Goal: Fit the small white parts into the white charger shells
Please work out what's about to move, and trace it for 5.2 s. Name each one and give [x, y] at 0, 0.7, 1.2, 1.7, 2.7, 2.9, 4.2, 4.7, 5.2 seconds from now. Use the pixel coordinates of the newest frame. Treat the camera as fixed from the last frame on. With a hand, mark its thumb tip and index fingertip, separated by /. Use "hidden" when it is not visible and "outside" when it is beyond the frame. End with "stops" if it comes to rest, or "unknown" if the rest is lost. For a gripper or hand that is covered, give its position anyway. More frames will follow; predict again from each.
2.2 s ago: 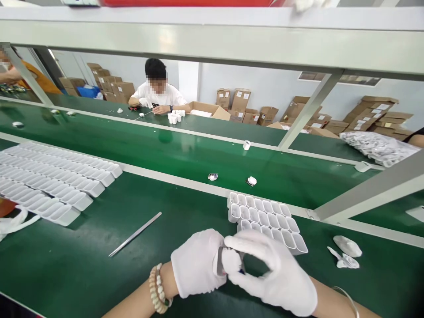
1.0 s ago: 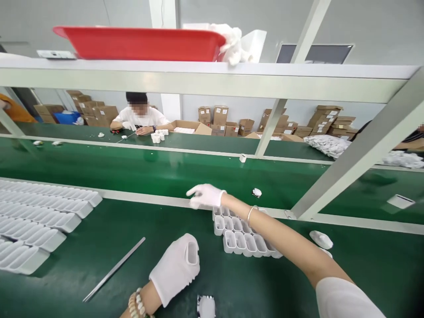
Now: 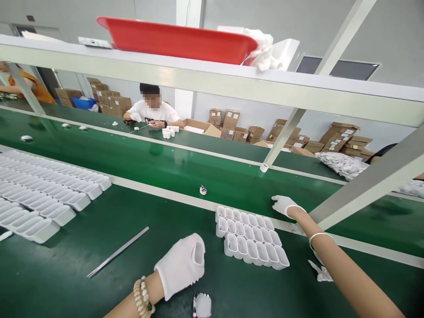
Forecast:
white charger shell: [198, 253] [195, 255] [197, 258] [200, 257] [201, 257] [201, 257] [269, 200] stops
small white circuit part: [263, 203] [269, 209] [219, 255] [212, 262] [206, 264] hidden hidden hidden hidden
small white circuit part: [203, 190] [203, 190] [203, 190] [203, 190] [203, 190] [203, 190] hidden [273, 203] [275, 204]
white charger shell: hidden hidden hidden hidden hidden hidden [221, 211] [208, 206] [191, 228]
left hand: [196, 262]/[199, 261] [199, 258]/[201, 258] [203, 263]/[207, 258] [206, 264]/[205, 266] [207, 278]/[211, 251] [205, 270]/[211, 242] [219, 222]/[225, 208] [214, 214]/[211, 206] [205, 239]/[197, 226]

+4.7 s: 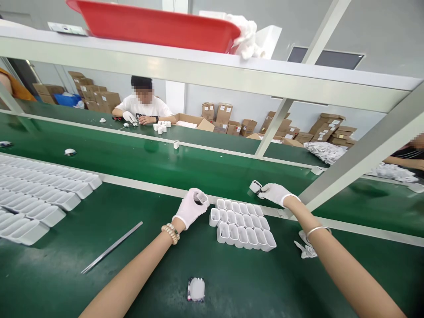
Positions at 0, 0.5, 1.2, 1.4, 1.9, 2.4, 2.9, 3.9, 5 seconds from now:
small white circuit part: [196, 289] [196, 289] [196, 289] [196, 289] [196, 289] [196, 289] [196, 289] [196, 289] [211, 248]
small white circuit part: [262, 192] [264, 192] [216, 234] [212, 236] [210, 240] [211, 243] [204, 241] hidden hidden
white charger shell: [201, 198] [182, 219] [191, 231] [192, 233] [188, 233] [187, 234] [190, 234] [233, 187] [238, 195]
white charger shell: [215, 216] [215, 216] [215, 216] [215, 216] [215, 216] [215, 216] [215, 216] [215, 216] [193, 244]
left hand: [207, 205]/[203, 197] [196, 228]/[189, 217] [195, 244]/[200, 223] [196, 245]/[203, 224] [192, 242]/[203, 233] [194, 246]/[204, 236] [198, 250]/[201, 228] [216, 228]/[217, 210] [190, 252]/[201, 235]
right hand: [258, 194]/[259, 193] [256, 189]/[256, 190] [214, 244]/[209, 225] [215, 244]/[204, 226] [215, 245]/[210, 232] [215, 249]/[210, 236] [201, 261]/[199, 254] [229, 182]/[233, 178] [214, 258]/[208, 234]

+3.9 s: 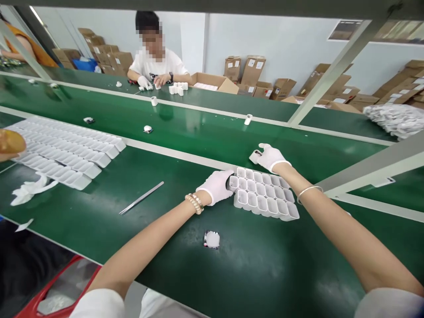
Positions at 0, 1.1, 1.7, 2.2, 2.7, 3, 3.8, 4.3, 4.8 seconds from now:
small white circuit part: [212, 239] [228, 211] [227, 212] [225, 214] [221, 213] hidden hidden hidden hidden
white charger shell: [256, 156] [269, 159] [269, 159] [269, 159] [269, 159] [269, 159] hidden hidden hidden
white charger shell: [233, 183] [211, 206] [211, 208] [213, 213] [213, 211] [216, 211] hidden hidden [275, 158]
white charger shell: hidden [240, 196] [240, 196] [240, 196] [240, 196] [240, 196] [223, 206] [210, 199] [213, 199]
small white circuit part: [148, 129] [148, 129] [148, 129] [148, 129] [148, 129] [148, 129] [148, 129] [215, 142] [228, 194]
left hand: [232, 194]/[235, 179] [207, 212]/[218, 199] [211, 216]/[219, 202] [215, 223]/[221, 208] [216, 223]/[219, 202] [219, 224]/[223, 203] [227, 216]/[225, 219] [215, 207]/[216, 198] [214, 207]/[218, 189]
right hand: [251, 151]/[256, 147] [230, 219]/[225, 198] [228, 219]/[222, 205] [226, 221]/[220, 205] [220, 225]/[219, 219] [218, 224]/[221, 226] [235, 152]/[236, 146] [214, 146]/[214, 144] [233, 207]/[228, 190]

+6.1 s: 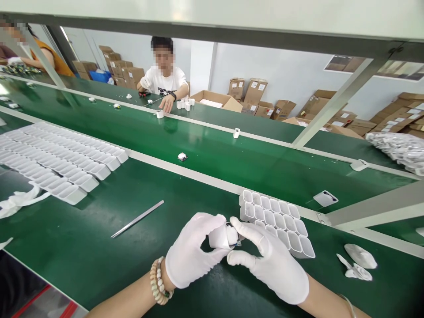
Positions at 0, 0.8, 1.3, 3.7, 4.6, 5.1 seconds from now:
white charger shell: [219, 237] [226, 241] [234, 248] hidden [320, 197] [320, 197]
small white circuit part: [232, 235] [242, 241] [247, 249] hidden hidden hidden
small white circuit part: [182, 156] [182, 156] [182, 156] [249, 178] [239, 232] [239, 233]
white charger shell: hidden hidden hidden [218, 224] [221, 230] [223, 232]
left hand: [223, 247]/[225, 224] [228, 252]/[229, 229] [235, 263]/[230, 224] [221, 233]/[225, 224] [228, 239]/[233, 223] [227, 241]/[232, 227]
right hand: [228, 256]/[229, 218] [230, 259]/[228, 227] [235, 237]/[222, 223] [243, 182]/[245, 178] [238, 244]/[235, 224] [239, 246]/[233, 230]

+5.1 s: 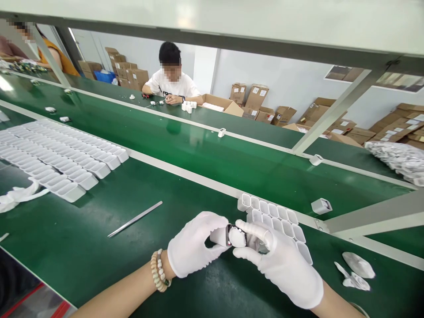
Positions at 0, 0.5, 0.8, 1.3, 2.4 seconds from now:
white charger shell: [220, 235] [220, 237] [220, 239] [285, 237] [399, 235]
left hand: [224, 244]/[229, 230] [226, 250]/[226, 229] [228, 247]/[231, 231] [225, 249]/[231, 222] [234, 223]/[241, 200]
right hand: [235, 250]/[230, 233] [226, 251]/[228, 226] [221, 259]/[224, 249] unknown

